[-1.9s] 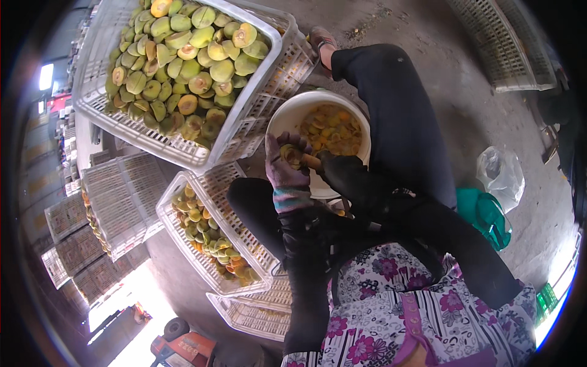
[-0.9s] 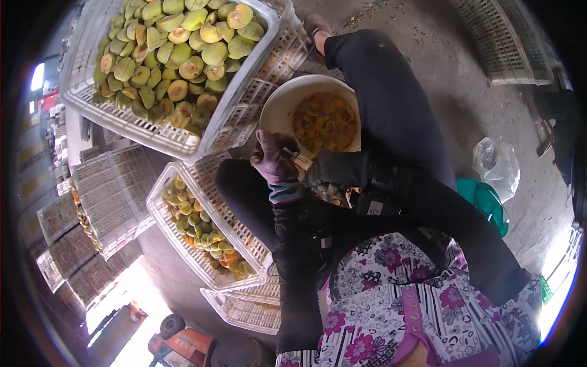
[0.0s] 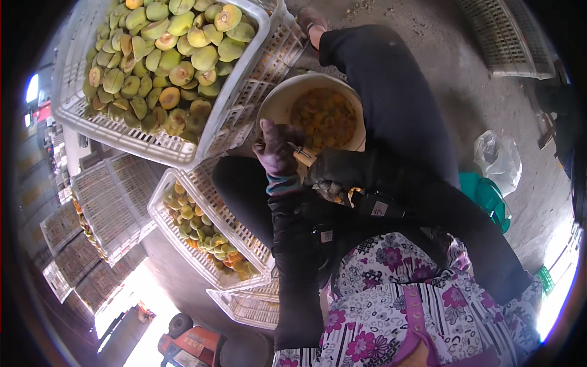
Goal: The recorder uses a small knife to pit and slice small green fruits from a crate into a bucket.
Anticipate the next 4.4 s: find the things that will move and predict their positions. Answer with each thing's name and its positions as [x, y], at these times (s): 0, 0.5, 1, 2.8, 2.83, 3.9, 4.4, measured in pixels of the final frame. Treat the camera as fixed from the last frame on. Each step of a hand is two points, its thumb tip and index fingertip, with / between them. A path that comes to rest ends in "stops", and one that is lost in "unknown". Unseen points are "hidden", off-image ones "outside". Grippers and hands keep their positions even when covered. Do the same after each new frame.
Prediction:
small wooden-handled pitting knife: [303, 155] [301, 159] [301, 152] [313, 145] [301, 152] [325, 150] [285, 173]
green fruit half: [288, 143] [285, 145] [285, 143] [237, 163] [229, 177] [244, 167] [238, 185]
left hand: [265, 122]/[288, 130] [255, 126]/[277, 132] [263, 128]/[278, 128] [205, 157]/[222, 146] [203, 160]/[222, 150] [220, 156]/[232, 145] [196, 186]/[218, 181]
right hand: [320, 186]/[323, 189] [310, 186]/[310, 186] [312, 163]/[315, 155] [325, 152]/[327, 143] [319, 156]/[322, 144] [334, 166]/[337, 157] [307, 181]/[305, 164]

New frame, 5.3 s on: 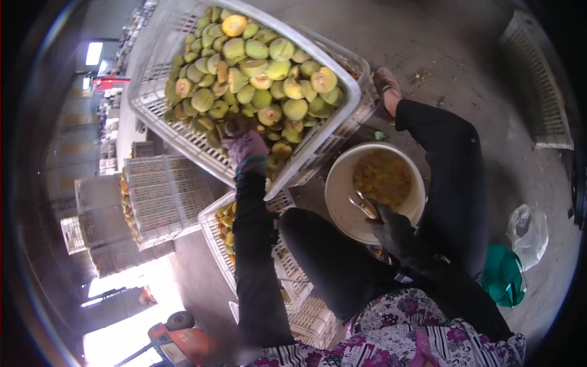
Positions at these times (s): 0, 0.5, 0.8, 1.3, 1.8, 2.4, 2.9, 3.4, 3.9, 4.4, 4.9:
small wooden-handled pitting knife: [366, 207] [358, 216] [360, 219] [361, 223] [360, 229] [363, 221] [361, 216] [365, 214] [366, 215] [363, 217] [373, 213]
green fruit half: [235, 127] [324, 209] [338, 215] [347, 220] [346, 215] [354, 207] [353, 204] [355, 198] [356, 199] [355, 199] [346, 189]
left hand: [258, 130]/[242, 118] [311, 196]/[326, 191] [318, 203]/[338, 196] [346, 207]/[350, 205] [321, 204]/[349, 201] [327, 197]/[356, 198] [335, 186]/[359, 191] [343, 185]/[358, 183] [342, 185]/[364, 190] [341, 181]/[360, 190] [328, 178]/[345, 181]
right hand: [370, 221]/[372, 203] [364, 232]/[365, 212] [366, 231]/[365, 212] [368, 240]/[372, 229] [359, 247]/[365, 246] [365, 230]/[368, 229] [363, 238]/[364, 246] [368, 229]/[371, 203] [363, 223]/[365, 205] [361, 229]/[365, 210] [370, 230]/[370, 203]

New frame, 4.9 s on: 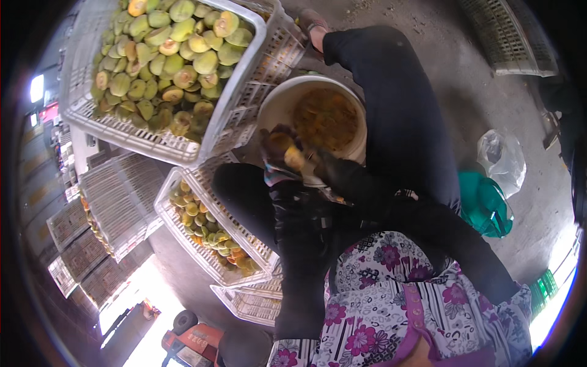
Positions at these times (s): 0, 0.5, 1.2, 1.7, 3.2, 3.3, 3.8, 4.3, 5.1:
small wooden-handled pitting knife: [309, 158] [313, 146] [339, 146] [337, 144] [289, 159] [292, 169] [298, 172] [296, 174] [304, 170]
green fruit half: [280, 141] [215, 231] hidden hidden hidden hidden hidden hidden hidden
yellow-green fruit half: hidden hidden hidden [233, 259] [263, 168] [270, 168] [267, 167] [280, 170] [285, 173]
left hand: [258, 135]/[276, 133] [205, 223]/[209, 214] [224, 252]/[220, 255] [233, 253]/[230, 253] [242, 173]/[249, 155] [254, 174]/[260, 155] [244, 171]/[257, 151] [247, 168]/[276, 151] [266, 158]/[286, 155]
right hand: [310, 178]/[303, 148] [327, 157]/[319, 137] [343, 154]/[338, 142] [341, 154]/[338, 142] [303, 177]/[292, 150] [304, 183]/[290, 155] [308, 184]/[295, 159] [308, 181]/[294, 162] [311, 188]/[315, 173]

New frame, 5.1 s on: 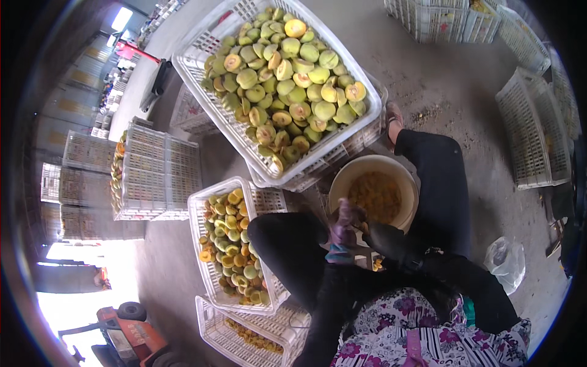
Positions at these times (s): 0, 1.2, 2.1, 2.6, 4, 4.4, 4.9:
small wooden-handled pitting knife: [361, 227] [380, 209] [373, 222] [372, 215] [352, 223] [354, 227] [356, 220]
yellow-green fruit half: [353, 220] [314, 203] hidden hidden hidden hidden hidden
orange-yellow fruit half: [294, 28] [294, 28] [300, 28] [303, 182] [338, 219] [340, 221] [344, 208]
left hand: [346, 203]/[359, 208] [300, 192]/[299, 185] [300, 39]/[286, 28] [293, 176]/[302, 168] [323, 201]/[339, 199] [320, 204]/[343, 205] [329, 198]/[338, 194]
right hand: [362, 242]/[367, 233] [379, 220]/[379, 211] [376, 232]/[378, 225] [373, 224]/[373, 211] [359, 233]/[361, 228] [360, 234]/[363, 227] [363, 240]/[362, 242]

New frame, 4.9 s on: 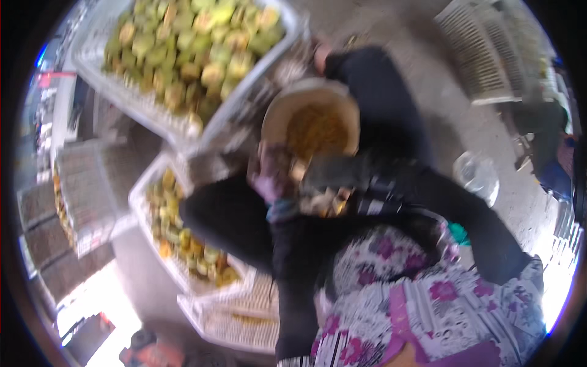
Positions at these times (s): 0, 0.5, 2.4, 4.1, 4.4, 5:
small wooden-handled pitting knife: [298, 170] [294, 183] [310, 149] [312, 159] [306, 161] [304, 160]
orange-yellow fruit half: [281, 161] hidden [300, 138] [303, 139] [292, 146] [284, 144]
left hand: [261, 153]/[270, 147] [286, 154]/[291, 161] [287, 120]/[300, 121] [293, 116]/[307, 125] [274, 124]/[293, 135] [263, 131]/[280, 131]
right hand: [313, 189]/[312, 192] [300, 186]/[298, 187] [310, 156]/[304, 141] [315, 179]/[318, 186] [317, 185]/[317, 193] [316, 174]/[319, 169]

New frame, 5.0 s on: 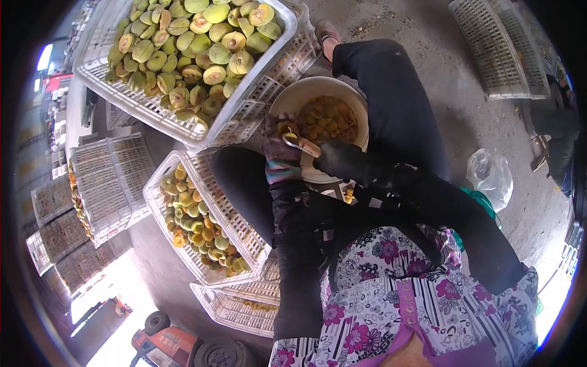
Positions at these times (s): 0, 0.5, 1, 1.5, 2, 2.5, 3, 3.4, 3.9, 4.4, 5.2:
small wooden-handled pitting knife: [307, 147] [304, 154] [316, 144] [321, 126] [325, 133] [308, 140] [306, 155] [306, 155] [312, 159] [303, 158] [300, 163]
orange-yellow fruit half: [287, 130] [290, 135] [252, 142] hidden hidden hidden hidden hidden hidden hidden hidden
green fruit half: hidden hidden hidden hidden [201, 81] [261, 143] [285, 157] [289, 155] [287, 148] stops
left hand: [264, 118]/[282, 117] [268, 118]/[285, 114] [251, 131]/[243, 128] [167, 143]/[162, 142] [207, 89]/[189, 86] [238, 136]/[252, 123] [260, 141]/[287, 135] [271, 139]/[289, 136] [296, 140]/[295, 136] [270, 127]/[287, 131] [260, 128]/[276, 131]
right hand: [320, 162]/[323, 156] [322, 180]/[311, 174] [317, 156]/[317, 141] [322, 150]/[322, 131] [325, 153]/[328, 129] [318, 156]/[317, 139] [316, 167]/[310, 147] [320, 168]/[318, 155] [317, 173]/[316, 166] [313, 177]/[315, 180] [306, 170]/[310, 166]

